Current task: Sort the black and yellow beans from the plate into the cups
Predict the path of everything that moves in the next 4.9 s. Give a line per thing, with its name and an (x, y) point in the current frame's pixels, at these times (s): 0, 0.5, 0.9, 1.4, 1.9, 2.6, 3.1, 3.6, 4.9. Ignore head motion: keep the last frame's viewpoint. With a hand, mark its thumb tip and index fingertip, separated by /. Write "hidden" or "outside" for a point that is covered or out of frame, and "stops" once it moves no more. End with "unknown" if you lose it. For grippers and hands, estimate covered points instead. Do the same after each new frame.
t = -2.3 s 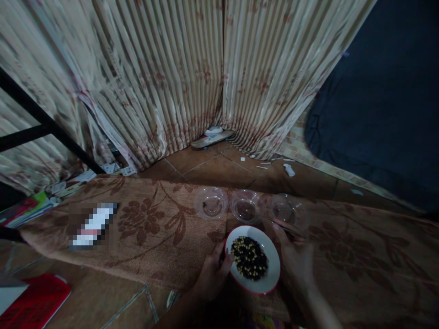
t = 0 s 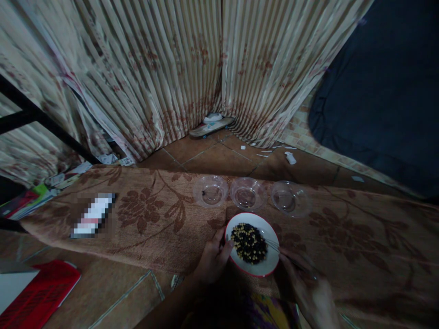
metal chopsticks: (290, 259) (292, 259) (322, 236) (326, 231) (295, 259) (280, 267) (284, 274) (291, 266) (293, 266)
right hand: (283, 257)/(278, 254) (285, 258)/(280, 254) (310, 232)/(306, 229) (316, 229)/(313, 226) (289, 258)/(285, 253) (273, 268)/(266, 263) (279, 276)/(270, 268) (284, 266)/(278, 260) (285, 263)/(280, 261)

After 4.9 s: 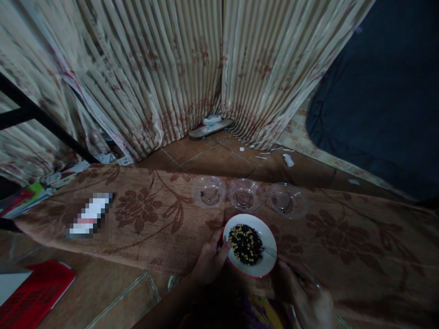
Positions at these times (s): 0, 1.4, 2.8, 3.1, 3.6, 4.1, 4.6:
metal chopsticks: (289, 267) (312, 260) (289, 262) (288, 262) (289, 263) (292, 262) (321, 216)
right hand: (282, 264)/(277, 262) (299, 254)/(297, 253) (281, 261)/(277, 257) (279, 261)/(276, 257) (279, 261)/(275, 257) (284, 262)/(279, 258) (319, 217)/(316, 217)

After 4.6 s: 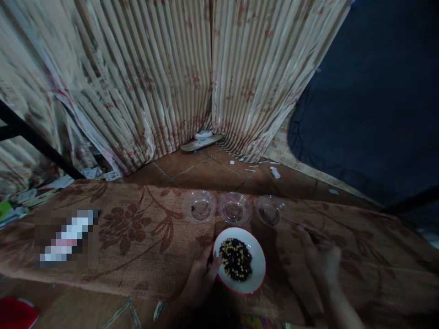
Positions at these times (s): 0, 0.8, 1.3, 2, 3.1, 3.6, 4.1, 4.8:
metal chopsticks: (303, 228) (281, 269) (275, 270) (273, 269) (274, 269) (274, 269) (276, 256) (274, 235)
right hand: (301, 229)/(299, 228) (274, 271)/(271, 267) (268, 270)/(264, 267) (267, 269)/(264, 267) (267, 268)/(263, 266) (268, 268)/(264, 266) (271, 257)/(266, 251) (271, 239)/(268, 236)

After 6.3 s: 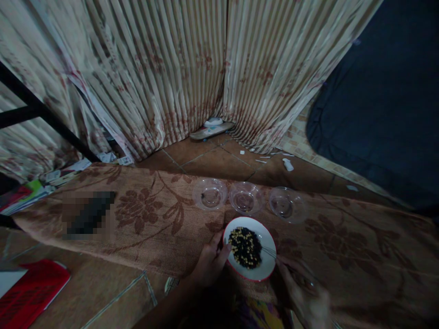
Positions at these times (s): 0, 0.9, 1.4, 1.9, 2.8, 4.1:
metal chopsticks: (287, 266) (318, 254) (320, 226) (292, 266) (287, 261) (295, 252)
right hand: (281, 266)/(278, 264) (302, 247)/(305, 247) (315, 221)/(314, 223) (284, 264)/(284, 263) (279, 258)/(278, 257) (288, 251)/(291, 249)

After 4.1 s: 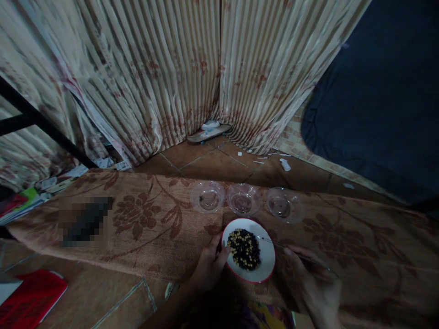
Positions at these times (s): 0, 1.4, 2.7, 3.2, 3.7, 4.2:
metal chopsticks: (294, 252) (284, 257) stops
right hand: (287, 251)/(289, 250) (277, 254)/(277, 255) (275, 260)/(275, 259) stops

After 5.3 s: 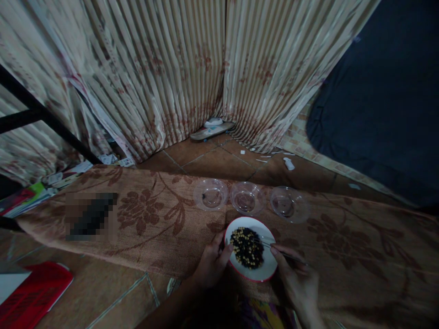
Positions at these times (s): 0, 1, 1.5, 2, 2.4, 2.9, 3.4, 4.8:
metal chopsticks: (281, 251) (281, 250) (243, 203) (267, 217) (290, 250) (289, 260) stops
right hand: (273, 249)/(274, 249) (273, 248)/(273, 248) (240, 204)/(240, 204) (259, 216)/(260, 212) (285, 253)/(285, 248) (283, 260)/(280, 255) stops

